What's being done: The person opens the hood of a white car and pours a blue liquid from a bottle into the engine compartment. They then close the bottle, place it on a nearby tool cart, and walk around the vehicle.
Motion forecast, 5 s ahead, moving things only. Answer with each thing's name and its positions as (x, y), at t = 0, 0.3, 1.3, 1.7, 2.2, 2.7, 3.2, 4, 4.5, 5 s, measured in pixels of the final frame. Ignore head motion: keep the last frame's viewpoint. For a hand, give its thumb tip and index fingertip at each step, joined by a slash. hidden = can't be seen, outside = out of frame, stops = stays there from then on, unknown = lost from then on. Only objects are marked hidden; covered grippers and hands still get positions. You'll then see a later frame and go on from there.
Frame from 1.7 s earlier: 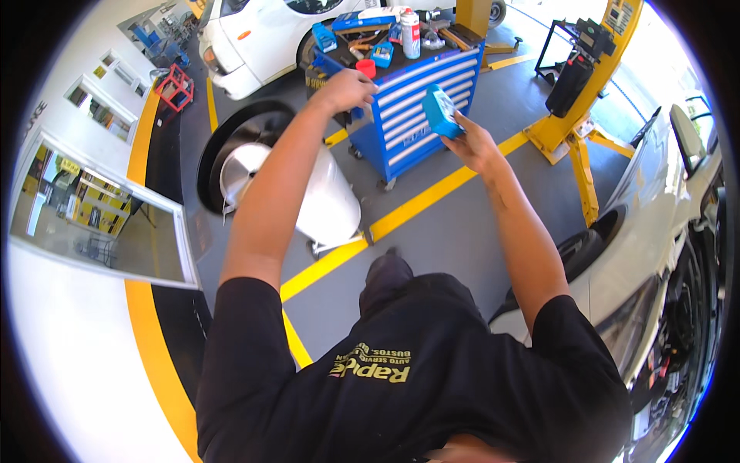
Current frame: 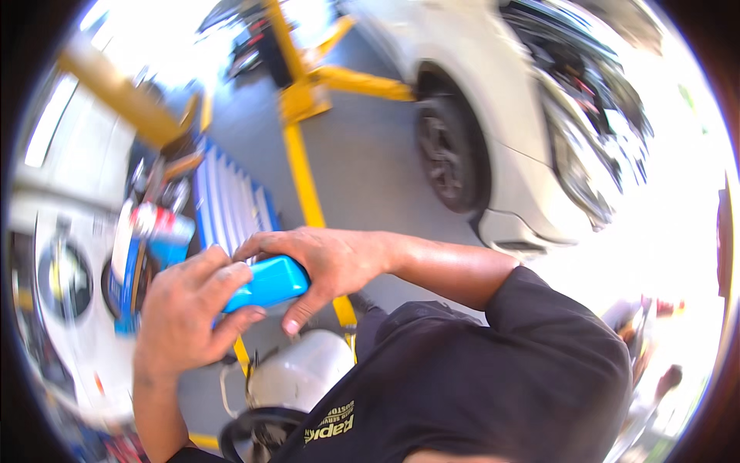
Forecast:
blue plastic bottle: (266, 284) (562, 273) (679, 234) (675, 181) (649, 127) (644, 128) (668, 130) hidden hidden hidden
left hand: (257, 320)/(238, 276) (576, 252)/(569, 246) (684, 232)/(684, 232) (680, 175)/(677, 167) (654, 123)/(650, 115) (646, 121)/(642, 117) (663, 120)/(660, 117) (612, 80)/(609, 81) (594, 52)/(591, 52) (581, 57)/(581, 60)
right hand: (295, 328)/(250, 268) (546, 294)/(559, 253) (676, 232)/(676, 227) (674, 183)/(672, 174) (649, 126)/(646, 119) (658, 147)/(654, 142) (637, 117)/(634, 117) (625, 82)/(623, 83) (597, 45)/(594, 46) (560, 13)/(558, 13)

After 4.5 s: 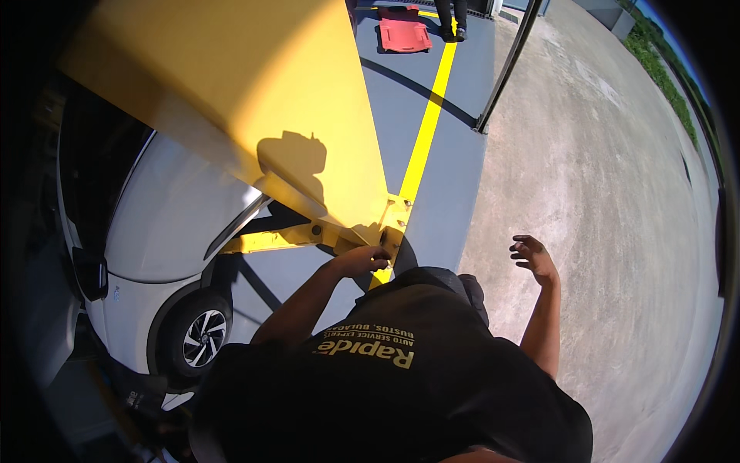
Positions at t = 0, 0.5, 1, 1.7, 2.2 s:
left hand: (385, 266)/(389, 259) (395, 246)/(395, 252) (374, 76)/(375, 81) (379, 52)/(382, 55) (386, 50)/(381, 51)
right hand: (518, 244)/(515, 239) (505, 83)/(500, 85) (478, 65)/(478, 70) (437, 22)/(439, 26) (423, 46)/(428, 50)

